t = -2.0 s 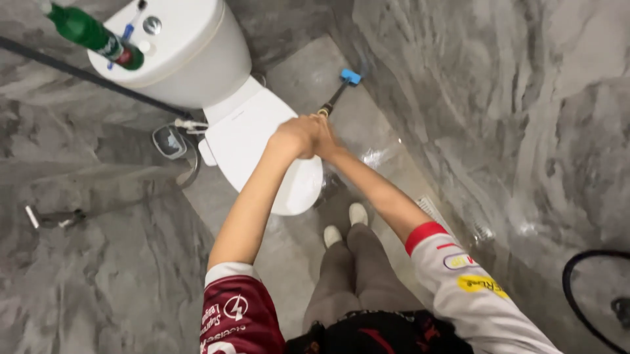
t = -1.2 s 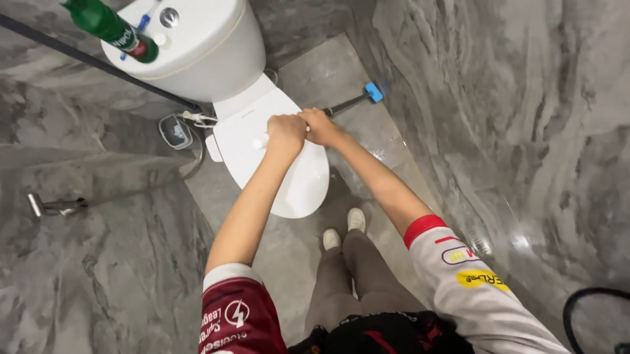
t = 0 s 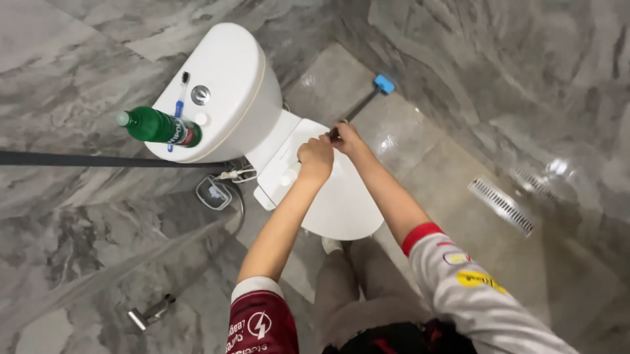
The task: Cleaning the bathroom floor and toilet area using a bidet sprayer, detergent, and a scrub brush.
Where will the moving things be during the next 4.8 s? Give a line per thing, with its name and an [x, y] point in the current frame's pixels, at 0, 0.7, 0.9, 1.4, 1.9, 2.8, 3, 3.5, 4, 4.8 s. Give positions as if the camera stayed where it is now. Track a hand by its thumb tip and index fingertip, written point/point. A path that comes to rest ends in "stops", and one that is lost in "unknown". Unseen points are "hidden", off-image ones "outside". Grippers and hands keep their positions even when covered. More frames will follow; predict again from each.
long-handled scrub brush with blue head: [345, 119] [320, 109] [304, 101] [293, 89] [293, 99] [344, 135] [322, 120] [308, 109] [346, 138] [298, 106]
left hand: [324, 154]/[321, 142] [278, 147]/[287, 131] [272, 147]/[275, 125] [267, 142]/[268, 122] [271, 145]/[267, 125] [305, 166]/[316, 150] [289, 156]/[296, 140] [282, 151]/[287, 133] [321, 180]/[326, 155] [278, 148]/[281, 127]
right hand: [332, 121]/[331, 124] [300, 123]/[327, 119] [289, 117]/[307, 109] [282, 107]/[281, 106] [281, 131]/[284, 128] [319, 154]/[323, 155] [303, 142]/[306, 142] [294, 137]/[295, 137] [330, 162]/[332, 161] [290, 132]/[290, 133]

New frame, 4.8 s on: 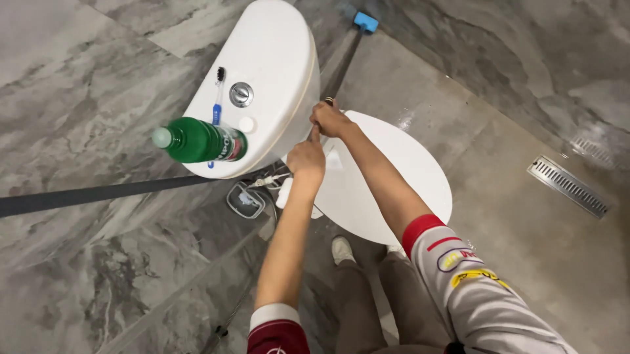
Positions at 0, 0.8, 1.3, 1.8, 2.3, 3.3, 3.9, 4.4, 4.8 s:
long-handled scrub brush with blue head: [330, 98] [392, 128] [438, 166] [434, 159] [553, 155] outside outside outside outside
left hand: [313, 148]/[314, 124] [368, 179]/[372, 149] [402, 205]/[414, 184] [423, 223]/[422, 193] [598, 212]/[586, 206] outside outside outside outside
right hand: [320, 128]/[321, 129] [370, 150]/[373, 152] [409, 187]/[409, 187] [400, 181]/[401, 169] [539, 171]/[546, 144] outside outside outside outside

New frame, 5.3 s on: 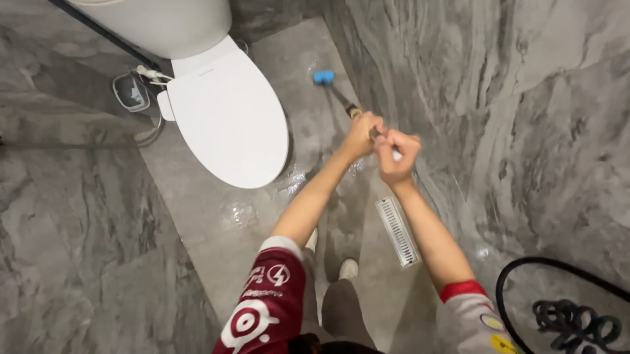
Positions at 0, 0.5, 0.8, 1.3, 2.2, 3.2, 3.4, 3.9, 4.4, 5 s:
long-handled scrub brush with blue head: [354, 112] [332, 114] [305, 105] [299, 70] [302, 33] [275, 29] [280, 28] [273, 32] [292, 52] [284, 36]
left hand: [389, 135]/[378, 130] [359, 141]/[351, 141] [344, 119]/[334, 119] [344, 84]/[330, 88] [333, 75]/[333, 69] [305, 59]/[299, 62] [316, 58]/[313, 56] [308, 59]/[301, 59] [319, 84]/[313, 84] [316, 71]/[311, 69]
right hand: [382, 138]/[391, 156] [342, 156]/[348, 163] [322, 119]/[334, 135] [313, 73]/[328, 89] [323, 60]/[337, 73] [284, 63]/[297, 67] [298, 40]/[313, 49] [294, 47]/[313, 54] [301, 83]/[314, 88] [306, 62]/[318, 67]

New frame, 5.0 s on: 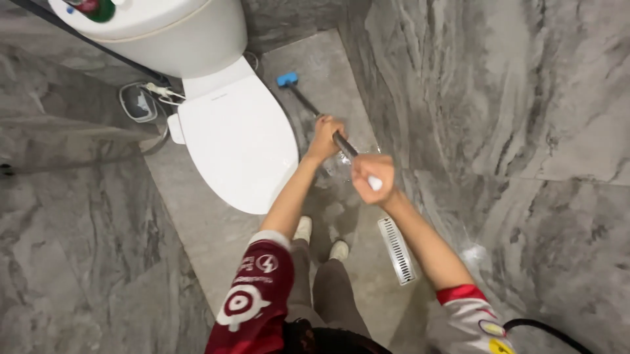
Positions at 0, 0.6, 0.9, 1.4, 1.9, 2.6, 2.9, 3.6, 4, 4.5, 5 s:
long-handled scrub brush with blue head: [321, 117] [321, 107] [321, 108] [328, 109] [341, 110] [365, 133] [347, 115] [340, 124] [332, 116] [323, 110] [314, 115]
left hand: [346, 138]/[341, 138] [344, 122]/[339, 124] [342, 129]/[338, 130] [350, 133]/[345, 131] [361, 134]/[355, 133] [379, 150]/[382, 145] [363, 138]/[358, 136] [356, 148]/[351, 145] [351, 140]/[344, 137] [344, 133]/[336, 131] [337, 137]/[327, 136]
right hand: [355, 173]/[368, 181] [350, 156]/[362, 161] [344, 170]/[359, 176] [352, 175]/[364, 179] [356, 177]/[371, 184] [399, 191]/[412, 203] [355, 188]/[364, 192] [370, 188]/[384, 196] [352, 190]/[362, 194] [349, 174]/[361, 180] [343, 178]/[355, 185]

